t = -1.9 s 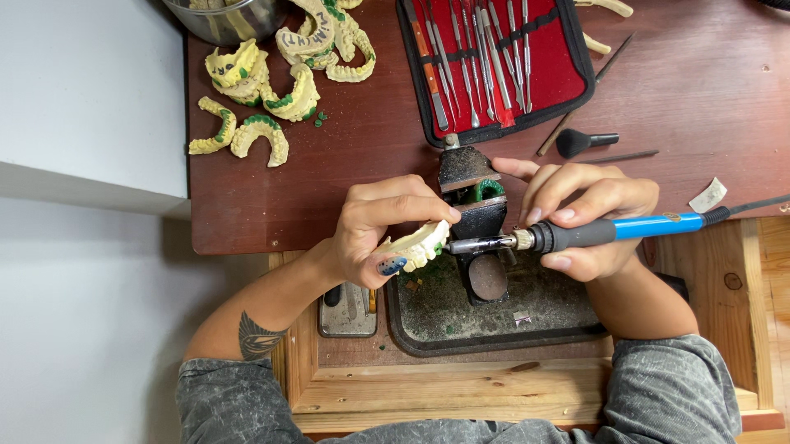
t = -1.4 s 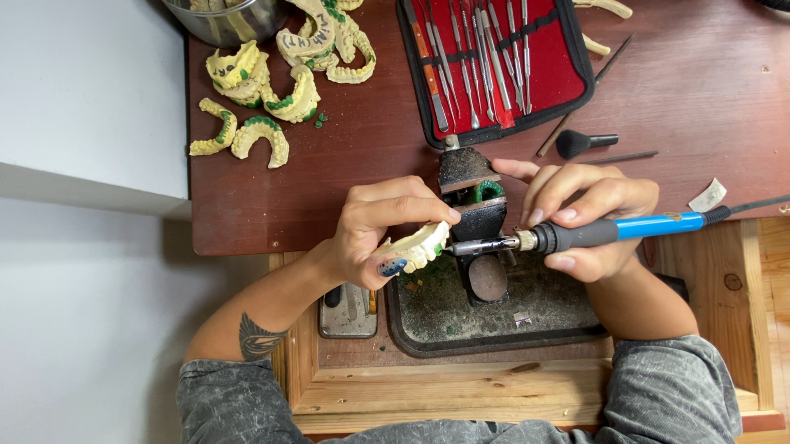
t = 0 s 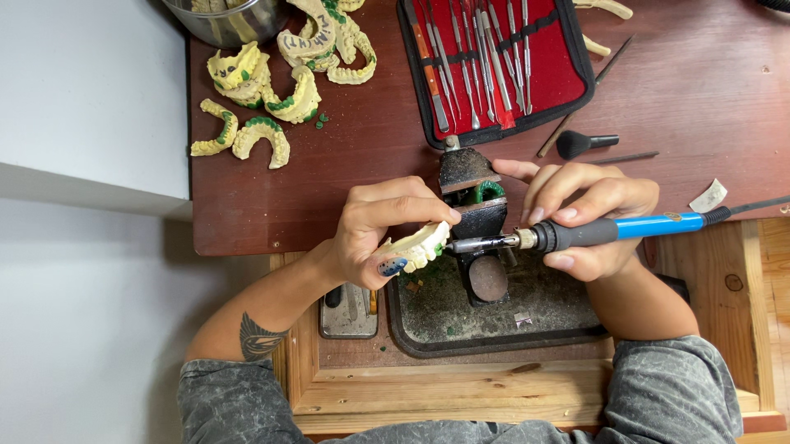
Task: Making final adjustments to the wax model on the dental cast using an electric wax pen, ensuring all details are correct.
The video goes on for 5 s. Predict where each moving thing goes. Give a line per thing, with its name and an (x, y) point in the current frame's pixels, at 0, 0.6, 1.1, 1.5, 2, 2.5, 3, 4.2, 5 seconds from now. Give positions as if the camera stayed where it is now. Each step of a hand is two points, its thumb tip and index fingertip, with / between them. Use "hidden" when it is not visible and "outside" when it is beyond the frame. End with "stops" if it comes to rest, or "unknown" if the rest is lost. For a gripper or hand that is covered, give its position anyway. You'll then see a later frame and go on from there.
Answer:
cream dental cast with green wax: (421, 244) (420, 244) (420, 245) (421, 245) (419, 240) (440, 225) (447, 226) stops
blue and grey electric wax pen: (592, 233) (592, 233) (592, 233) (593, 232) (617, 193) (648, 139) (653, 149) stops
left hand: (387, 254)/(452, 221) (385, 262)/(453, 220) (385, 254)/(453, 221) (385, 255)/(453, 219) (380, 272)/(444, 201) (438, 275)/(441, 205) (457, 261)/(445, 214) (458, 259)/(454, 209) (457, 259)/(454, 209)
right hand: (551, 260)/(565, 224) (551, 259)/(564, 222) (550, 259)/(563, 225) (550, 262)/(563, 225) (589, 215)/(610, 168) (616, 151)/(624, 125) (605, 165)/(606, 142) (602, 160)/(604, 142) (602, 156)/(604, 140)

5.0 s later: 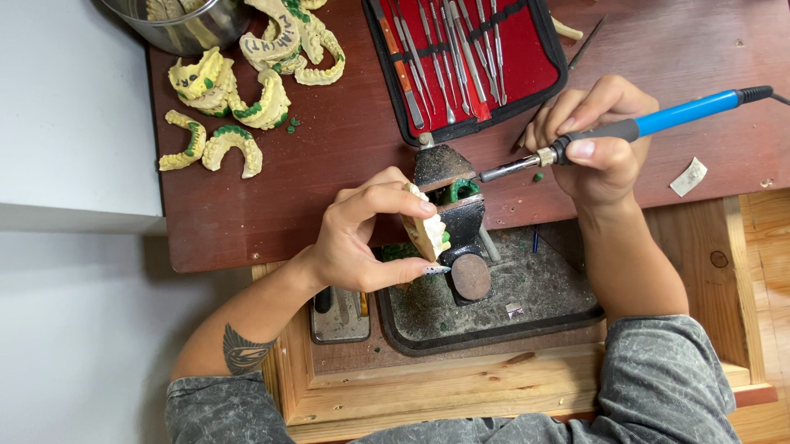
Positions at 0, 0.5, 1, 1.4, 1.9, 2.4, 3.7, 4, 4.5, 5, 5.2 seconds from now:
blue and grey electric wax pen: (620, 133) (620, 132) (618, 132) (618, 132) (611, 168) (592, 192) stops
left hand: (435, 262)/(425, 212) (437, 263)/(427, 213) (434, 263)/(424, 211) (434, 263)/(424, 211) (427, 268)/(416, 202) stops
right hand: (573, 146)/(575, 129) (574, 144)/(578, 127) (571, 145)/(573, 131) (572, 147)/(573, 130) (577, 190)/(578, 157) (554, 220)/(556, 190) (547, 218)/(553, 188) stops

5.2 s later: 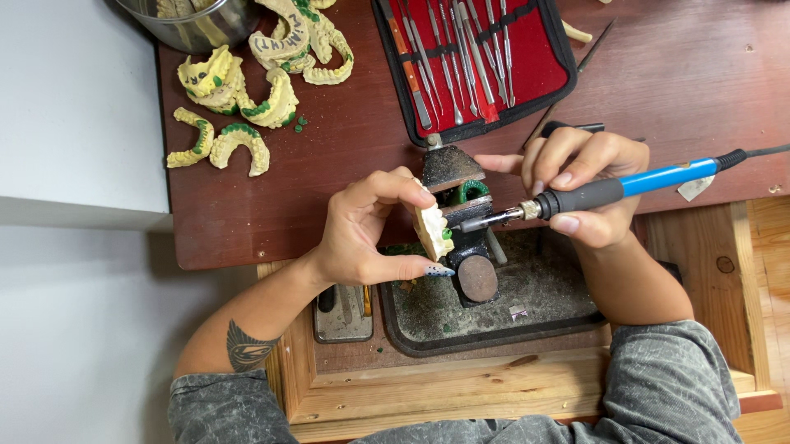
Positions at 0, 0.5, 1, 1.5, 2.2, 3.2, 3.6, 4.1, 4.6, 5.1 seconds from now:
cream dental cast with green wax: (432, 228) (433, 228) (433, 228) (430, 220) (422, 206) (440, 227) (442, 235) stops
blue and grey electric wax pen: (599, 194) (598, 192) (600, 187) (630, 146) (624, 144) (627, 143) (629, 141) (609, 196) stops
left hand: (434, 266)/(425, 201) (434, 267)/(425, 202) (435, 268)/(425, 202) (431, 264)/(420, 187) (432, 256)/(415, 167) (452, 267)/(434, 191) (450, 271)/(435, 194) stops
right hand: (560, 219)/(567, 188) (558, 218)/(565, 187) (563, 212)/(567, 181) (591, 159)/(596, 138) (580, 156)/(585, 136) (579, 154)/(585, 136) (584, 153)/(588, 133) (573, 220)/(576, 189) stops

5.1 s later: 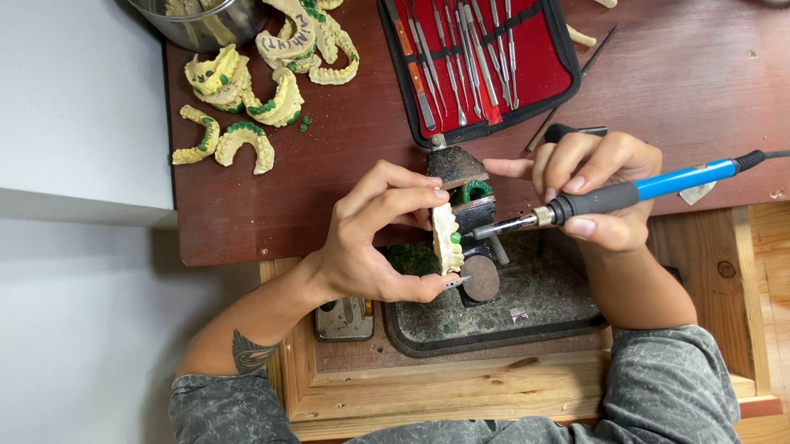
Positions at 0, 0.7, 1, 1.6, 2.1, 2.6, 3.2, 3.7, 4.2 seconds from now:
cream dental cast with green wax: (447, 238) (447, 238) (447, 238) (447, 238) (447, 238) (447, 238) (443, 249) (436, 249) (433, 228)
blue and grey electric wax pen: (614, 196) (613, 200) (615, 196) (612, 197) (615, 195) (613, 196) (617, 155) (610, 130) (623, 147)
left hand: (457, 275)/(441, 196) (457, 274)/(441, 196) (457, 277)/(440, 196) (457, 274)/(440, 196) (457, 275)/(440, 195) (455, 275)/(442, 195) (452, 277)/(437, 226) (440, 257)/(431, 241) (435, 239)/(423, 207)
right hand: (574, 220)/(580, 192) (575, 223)/(582, 195) (577, 220)/(582, 192) (575, 220)/(581, 192) (578, 218)/(581, 191) (576, 218)/(581, 191) (591, 173)/(593, 139) (580, 146)/(587, 108) (579, 161)/(582, 140)

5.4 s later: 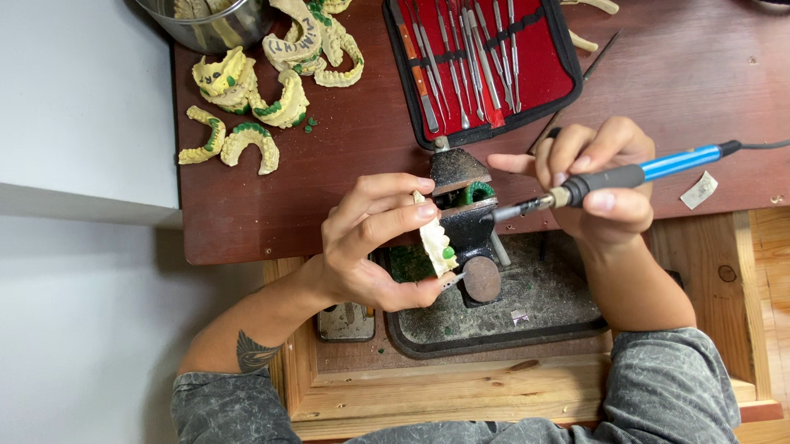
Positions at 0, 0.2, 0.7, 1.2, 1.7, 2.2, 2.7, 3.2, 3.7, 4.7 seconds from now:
blue and grey electric wax pen: (620, 179) (608, 205) (616, 215) (616, 218) (616, 215) (615, 215) (617, 214) (617, 216) (620, 214) (616, 129)
left hand: (454, 268)/(428, 211) (459, 269)/(428, 216) (458, 260)/(433, 249) (457, 260)/(432, 249) (458, 260)/(430, 247) (460, 260)/(432, 247) (459, 260)/(431, 247) (456, 260)/(430, 247) (455, 260)/(429, 247) (442, 292)/(418, 233)
right hand: (592, 199)/(584, 174) (578, 225)/(578, 198) (583, 237)/(585, 212) (575, 240)/(580, 216) (577, 237)/(579, 213) (575, 237)/(581, 213) (578, 236)/(582, 211) (577, 240)/(584, 212) (580, 237)/(586, 212) (586, 139)/(601, 110)

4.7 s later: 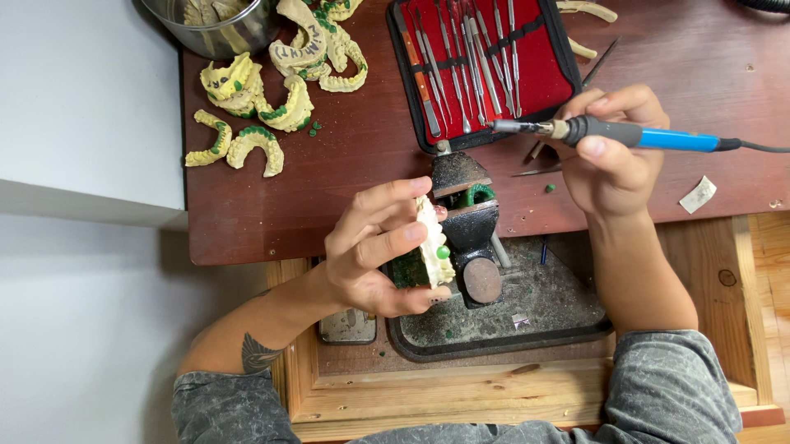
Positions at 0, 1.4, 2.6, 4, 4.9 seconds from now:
cream dental cast with green wax: (433, 244) (420, 233) (421, 243) (449, 271) (450, 271)
blue and grey electric wax pen: (615, 133) (626, 149) (627, 148) (600, 217) (601, 216)
left hand: (445, 291)/(421, 233) (419, 271)/(418, 198) (439, 244)/(429, 206) (460, 262)/(432, 242) (458, 265)/(433, 242)
right hand: (586, 143)/(599, 115) (581, 166)/(586, 142) (584, 161)/(588, 140) (554, 236)/(571, 207) (556, 236)/(572, 206)

